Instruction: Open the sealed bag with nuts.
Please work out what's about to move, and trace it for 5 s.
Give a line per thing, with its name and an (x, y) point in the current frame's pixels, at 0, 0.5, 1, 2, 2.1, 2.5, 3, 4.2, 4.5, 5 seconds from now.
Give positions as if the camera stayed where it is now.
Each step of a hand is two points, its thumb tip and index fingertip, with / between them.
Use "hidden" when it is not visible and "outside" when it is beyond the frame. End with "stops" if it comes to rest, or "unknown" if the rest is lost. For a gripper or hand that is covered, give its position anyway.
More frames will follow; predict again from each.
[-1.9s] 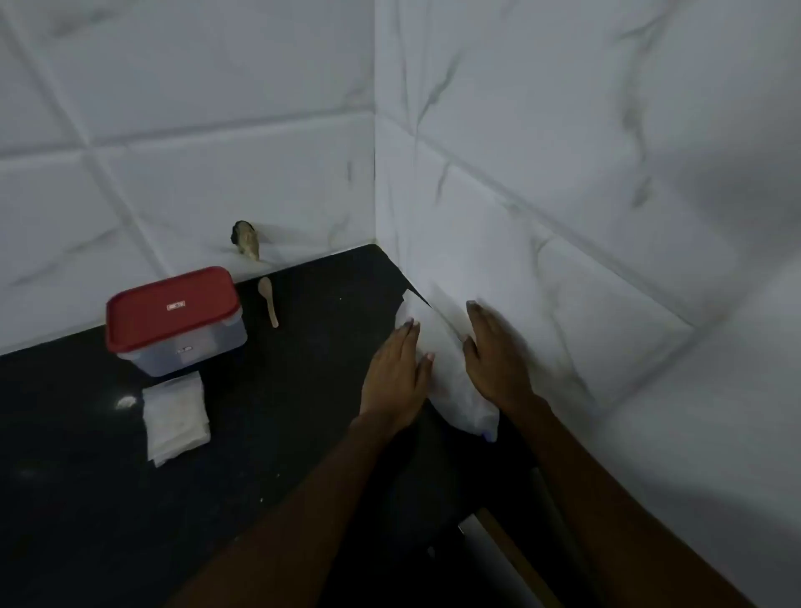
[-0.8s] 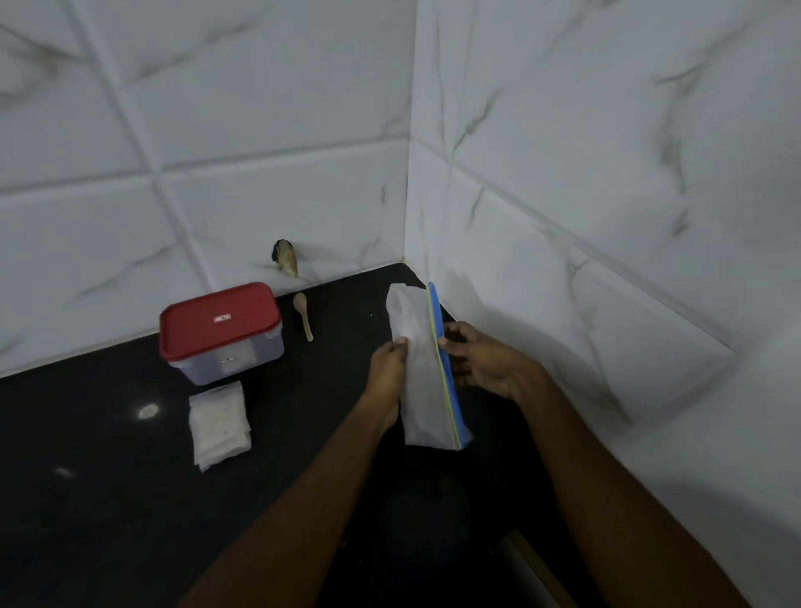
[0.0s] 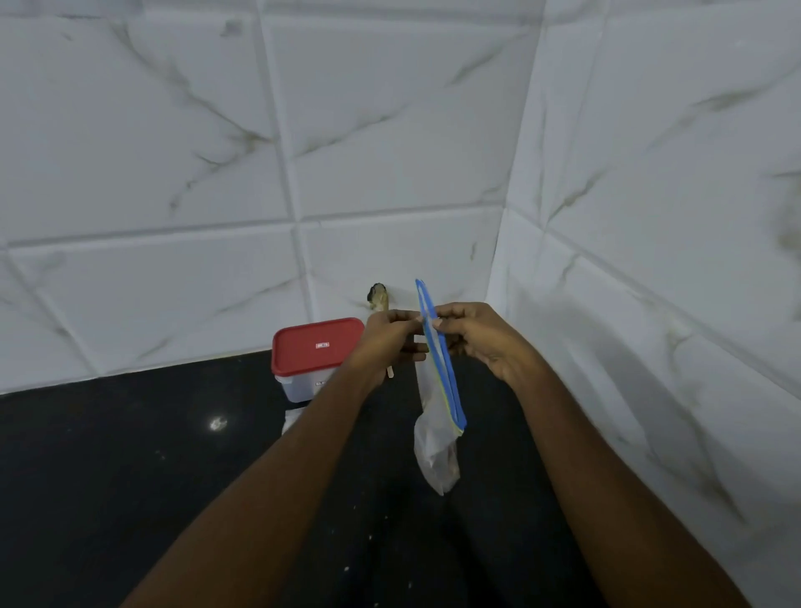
translucent zip bag of nuts: (438, 395) (426, 388) (432, 387) (418, 385) (424, 378) (411, 391) (407, 392) (412, 386) (418, 390) (413, 409)
left hand: (421, 320)/(423, 323) (405, 321)/(421, 326) (404, 290)/(407, 302) (400, 297)/(403, 299) (403, 292)/(407, 291) (402, 338)/(405, 324) (398, 338)/(400, 343) (402, 376)/(410, 379) (399, 379)/(400, 376) (389, 366)/(402, 377)
right hand: (434, 324)/(425, 318) (433, 308)/(444, 302) (434, 306)/(436, 283) (435, 304)/(426, 315) (438, 295)/(424, 306) (437, 346)/(434, 350) (427, 359)/(428, 371) (432, 376)/(425, 376) (437, 372)/(434, 362) (449, 351)/(433, 368)

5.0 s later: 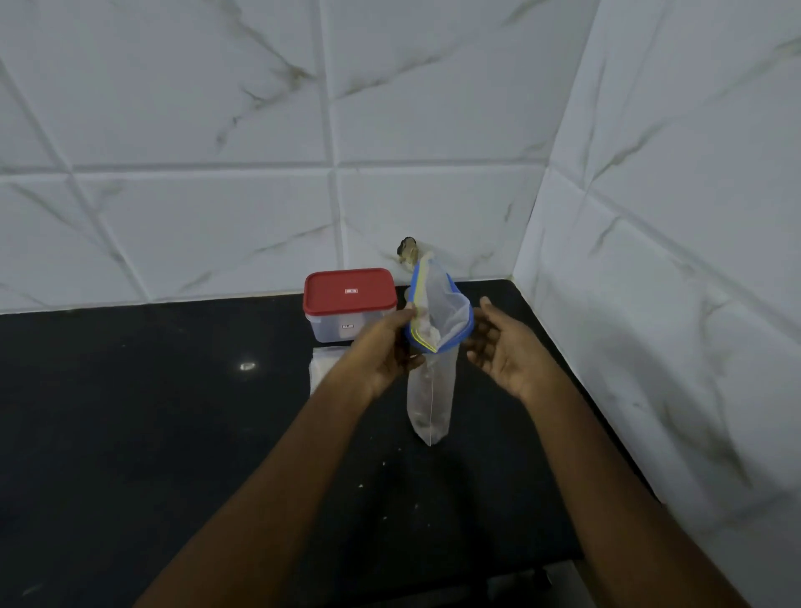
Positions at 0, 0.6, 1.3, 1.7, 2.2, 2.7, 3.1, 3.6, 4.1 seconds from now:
translucent zip bag of nuts: (436, 351) (429, 354) (419, 348) (428, 352) (423, 356) (418, 356) (430, 335) stops
left hand: (417, 308)/(428, 320) (421, 309)/(435, 308) (417, 278)/(400, 266) (402, 290)/(406, 285) (417, 271)/(412, 282) (411, 277)/(414, 289) (417, 276)/(427, 250) (414, 292)/(413, 297) (413, 281)/(416, 275)
right hand: (477, 300)/(459, 316) (460, 290)/(448, 300) (457, 294)/(446, 285) (450, 286)/(459, 279) (439, 270)/(444, 274) (436, 285)/(427, 295) (450, 267)/(437, 263) (451, 283)/(445, 283) (440, 297)/(432, 299)

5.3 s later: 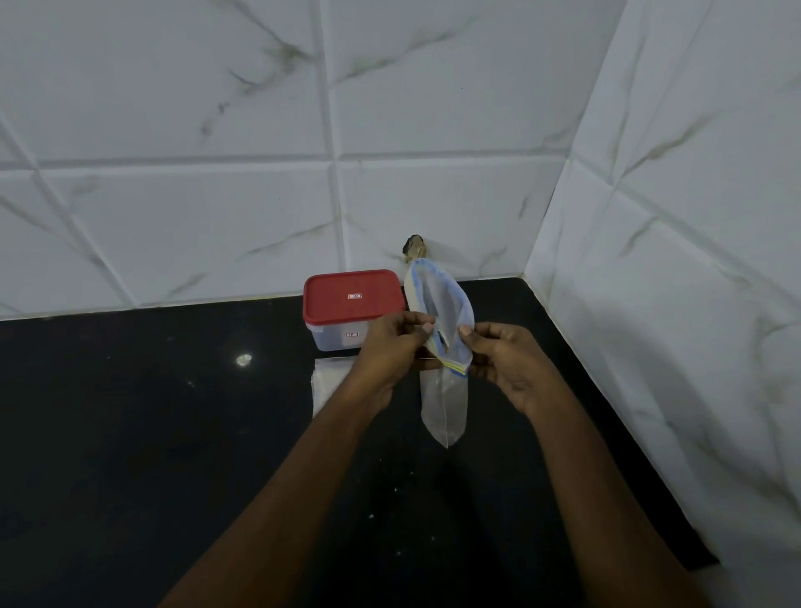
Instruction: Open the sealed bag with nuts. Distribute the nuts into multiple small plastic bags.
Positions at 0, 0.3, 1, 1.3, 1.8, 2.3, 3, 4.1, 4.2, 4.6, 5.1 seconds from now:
translucent zip bag of nuts: (443, 353) (439, 354) (444, 361) (434, 363) (437, 364) stops
left hand: (429, 329)/(432, 322) (447, 366)/(429, 320) (412, 344)/(422, 341) (410, 315)/(415, 334) (420, 303)/(438, 317) (419, 305)/(409, 285) (429, 308)/(424, 305) (420, 317)/(418, 295) (416, 318)/(412, 291) (408, 331)/(405, 333) (414, 337)/(417, 325)
right hand: (458, 331)/(450, 333) (458, 350)/(451, 353) (483, 346)/(454, 364) (466, 323)/(451, 338) (465, 314)/(457, 317) (445, 305)/(454, 306) (444, 288)/(447, 298) (447, 320)/(445, 318) (450, 333)/(452, 336) (457, 337)/(455, 341) (456, 343)/(444, 343)

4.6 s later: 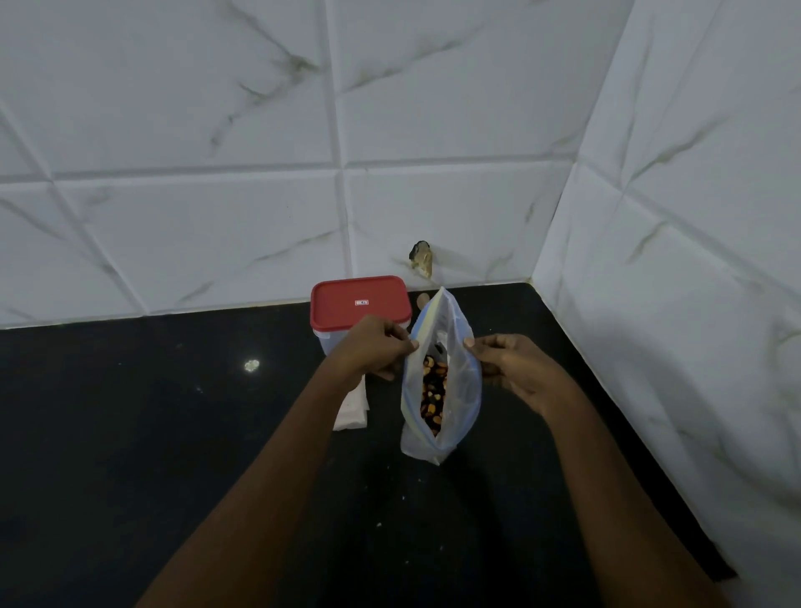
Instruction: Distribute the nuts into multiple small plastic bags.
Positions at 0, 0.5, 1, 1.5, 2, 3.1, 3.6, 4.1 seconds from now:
translucent zip bag of nuts: (439, 380) (442, 379) (446, 378) (436, 385) (439, 383) (432, 397) stops
left hand: (415, 341)/(412, 342) (421, 346)/(424, 334) (437, 369)/(415, 339) (434, 397)/(433, 382) (402, 383)/(418, 375) (412, 352)/(411, 335) (423, 329)/(416, 324) (426, 324)/(419, 339)
right hand: (464, 346)/(462, 350) (463, 352)/(451, 352) (462, 365)/(459, 362) (460, 400)/(453, 402) (487, 397)/(468, 390) (454, 331)/(456, 339) (433, 332)/(447, 323) (433, 329)/(439, 330)

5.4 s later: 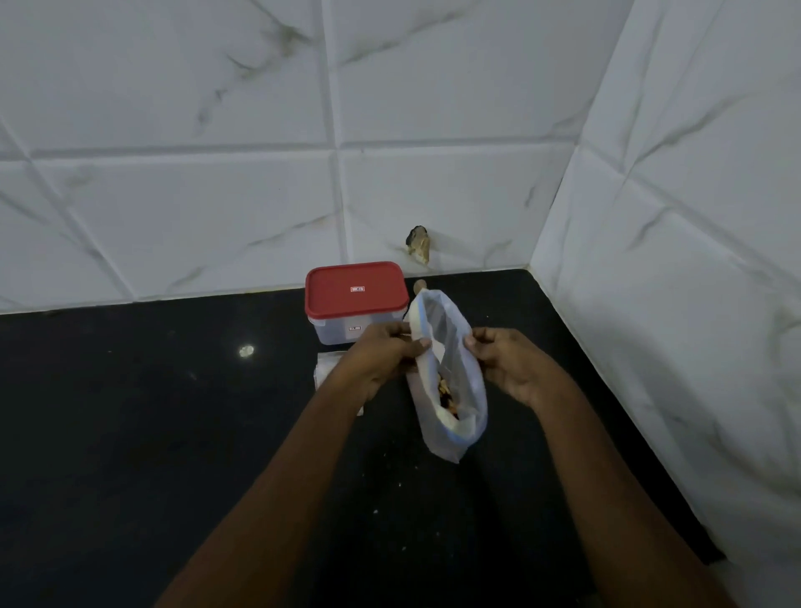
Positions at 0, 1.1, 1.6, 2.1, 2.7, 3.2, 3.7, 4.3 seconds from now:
translucent zip bag of nuts: (447, 377) (440, 380) (440, 386) (444, 394) (432, 397) (428, 398) (434, 401) (431, 385)
left hand: (426, 344)/(425, 334) (429, 387)/(425, 400) (404, 392)/(407, 386) (411, 395)/(422, 395) (415, 357)/(412, 357) (418, 338)/(413, 349) (418, 335)/(422, 335) (419, 326)/(426, 326)
right hand: (464, 344)/(454, 341) (461, 379)/(460, 384) (489, 390)/(483, 382) (483, 388)/(463, 390) (452, 360)/(458, 344) (462, 339)/(459, 333) (454, 332)/(446, 334) (456, 327)/(445, 327)

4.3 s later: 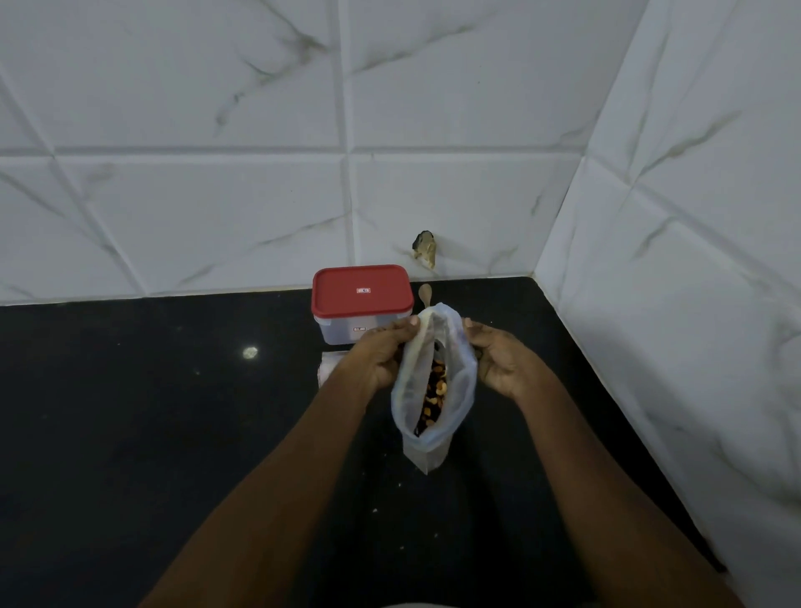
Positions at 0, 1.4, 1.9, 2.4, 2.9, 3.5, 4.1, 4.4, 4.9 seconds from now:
translucent zip bag of nuts: (433, 387) (442, 388) (448, 389) (443, 390) (446, 389) (436, 399) (431, 408) (430, 408) (433, 401)
left hand: (423, 328)/(429, 329) (430, 380)/(433, 376) (435, 389)/(432, 372) (435, 410)/(439, 405) (404, 382)/(427, 383) (420, 367)/(428, 370) (417, 332)/(399, 346) (419, 352)/(411, 345) (409, 364)/(406, 356)
right hand: (459, 331)/(448, 331) (461, 384)/(457, 388) (464, 391)/(460, 379) (467, 419)/(465, 420) (486, 402)/(468, 400) (471, 360)/(457, 365) (454, 363)/(459, 359) (443, 347)/(454, 339) (458, 350)/(462, 348)

